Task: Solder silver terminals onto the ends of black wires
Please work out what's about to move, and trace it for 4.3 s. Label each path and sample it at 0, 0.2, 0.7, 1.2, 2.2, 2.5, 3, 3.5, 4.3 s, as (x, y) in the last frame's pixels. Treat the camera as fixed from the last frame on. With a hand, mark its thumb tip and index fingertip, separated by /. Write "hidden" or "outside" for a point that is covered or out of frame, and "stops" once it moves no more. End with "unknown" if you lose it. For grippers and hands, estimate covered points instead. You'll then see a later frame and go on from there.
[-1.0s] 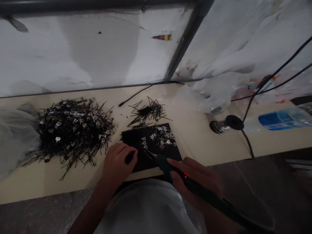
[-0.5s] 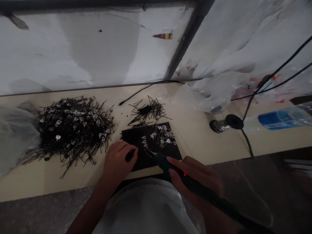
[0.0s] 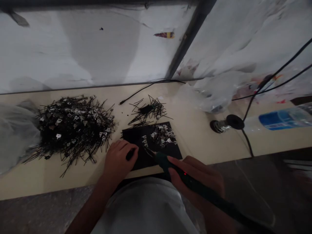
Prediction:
green soldering iron: (191, 182) (191, 182) (191, 183) (205, 158) (205, 148) (206, 146) (208, 146) (206, 146) (192, 174)
short black wire: hidden hidden hidden hidden hidden hidden (131, 135) (129, 135) (136, 145)
left hand: (136, 147)/(136, 149) (136, 147)/(136, 150) (135, 147)/(136, 149) (135, 147)/(136, 149) (71, 135)/(65, 126) (123, 138)/(126, 135) (128, 135)/(129, 138) (127, 134)/(129, 137) (133, 144)/(134, 147)
right hand: (171, 167)/(167, 158) (171, 167)/(167, 158) (172, 167)/(168, 158) (186, 144)/(185, 140) (191, 136)/(187, 131) (194, 133)/(189, 133) (198, 132)/(193, 132) (196, 134)/(189, 131) (173, 160)/(168, 151)

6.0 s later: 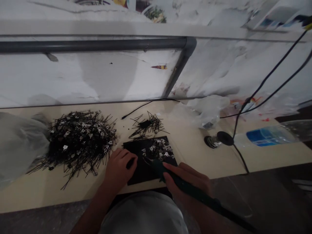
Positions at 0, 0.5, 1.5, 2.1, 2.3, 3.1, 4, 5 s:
green soldering iron: (184, 185) (183, 185) (195, 157) (195, 156) (195, 155) (200, 155) stops
bunch of short black wires: hidden hidden hidden (138, 132) (138, 132) (142, 131) (143, 128) (138, 139)
left hand: (134, 156)/(136, 159) (133, 157)/(136, 159) (134, 158)/(136, 161) (94, 144)/(96, 136) (131, 136)/(132, 133) (139, 134)/(140, 134) (139, 133)/(140, 130) (138, 140)/(137, 138)
right hand: (166, 171)/(163, 163) (164, 172)/(161, 163) (180, 147)/(176, 146) (180, 148)/(180, 147) (184, 146)/(181, 145) (192, 144)/(187, 143) stops

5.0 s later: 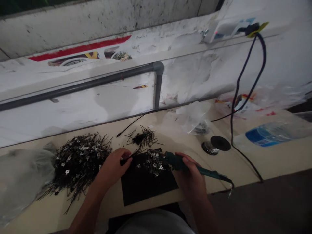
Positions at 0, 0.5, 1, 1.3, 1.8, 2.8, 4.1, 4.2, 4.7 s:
bunch of short black wires: (130, 157) (131, 160) (131, 162) (131, 156) (136, 153) (133, 156) hidden hidden hidden
left hand: (131, 158)/(131, 156) (130, 165)/(132, 157) (130, 166)/(133, 160) (132, 157)/(133, 155) (135, 153)/(136, 154) (130, 159)/(131, 160) (131, 170)/(130, 156) (133, 171)/(131, 156) (133, 166)/(134, 160)
right hand: (183, 157)/(179, 155) (183, 157)/(180, 155) (183, 156)/(179, 154) (183, 156)/(179, 154) (184, 155)/(179, 154) (184, 156)/(180, 154) (184, 157)/(180, 155) (184, 157)/(180, 155) (188, 159)/(185, 156)

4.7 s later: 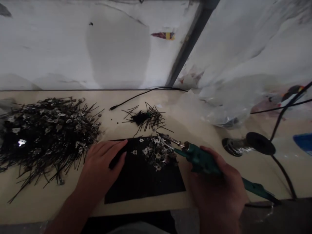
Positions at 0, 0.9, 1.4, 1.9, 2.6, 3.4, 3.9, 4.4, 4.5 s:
green soldering iron: (219, 169) (218, 171) (216, 172) (221, 172) (217, 177) (199, 222) (195, 227) stops
small silver terminal: (135, 152) (137, 162) stops
short black wire: hidden hidden hidden (131, 139) (126, 155) (128, 168) stops
left hand: (122, 151)/(127, 143) (136, 159)/(137, 157) (129, 150)/(130, 149) (130, 138)/(127, 144) (121, 159)/(123, 157) (122, 168)/(123, 173) (122, 168)/(123, 171) stops
right hand: (216, 155)/(207, 150) (215, 155)/(205, 153) (214, 156)/(203, 150) (219, 156)/(203, 150) (207, 160)/(194, 150) (177, 202)/(168, 185) (174, 202)/(165, 189) (176, 206)/(165, 188) (175, 203)/(165, 190)

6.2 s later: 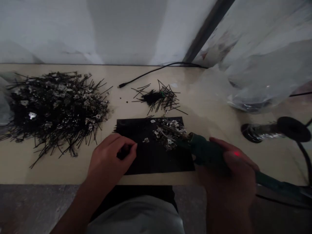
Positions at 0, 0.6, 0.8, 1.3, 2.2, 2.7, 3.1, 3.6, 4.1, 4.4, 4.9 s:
green soldering iron: (232, 162) (236, 160) (231, 158) (241, 151) (243, 145) (247, 146) (247, 147) (244, 146) (242, 146) (242, 146) (239, 148)
small silver terminal: (146, 140) (146, 140) (129, 145) hidden hidden hidden hidden hidden hidden hidden hidden
short black wire: (137, 144) (132, 147) (117, 150) hidden hidden hidden hidden hidden hidden hidden hidden
left hand: (132, 143)/(134, 147) (128, 145)/(131, 150) (106, 150)/(113, 155) (77, 124)/(94, 114) (143, 130)/(147, 128) (138, 137)/(140, 140) (140, 136)/(139, 139) (140, 135)/(141, 136) (123, 124)/(125, 125) (125, 123)/(128, 124) (124, 125)/(125, 127)
right hand: (222, 152)/(208, 142) (219, 142)/(213, 140) (219, 141)/(210, 138) (235, 132)/(212, 127) (243, 128)/(214, 123) (248, 128)/(217, 124) (247, 128)/(219, 124) (245, 128)/(217, 124) (242, 129)/(218, 125) (247, 130)/(220, 126) (240, 129)/(218, 126)

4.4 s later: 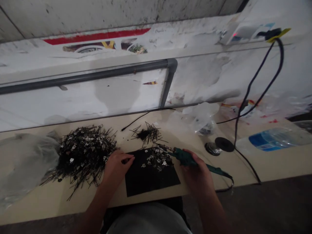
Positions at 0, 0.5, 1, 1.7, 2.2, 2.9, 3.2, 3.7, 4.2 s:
green soldering iron: (196, 162) (197, 163) (196, 167) (196, 188) (183, 195) (181, 196) (179, 195) stops
left hand: (132, 157)/(134, 157) (131, 158)/(132, 159) (126, 164)/(128, 169) (131, 178)/(137, 175) (134, 172)/(137, 174) (135, 169)/(137, 172) stops
right hand: (192, 153)/(186, 151) (192, 152)/(186, 151) (190, 157)/(182, 152) (180, 178)/(177, 170) (169, 185)/(162, 175) (167, 186)/(159, 175) (166, 185)/(158, 174) stops

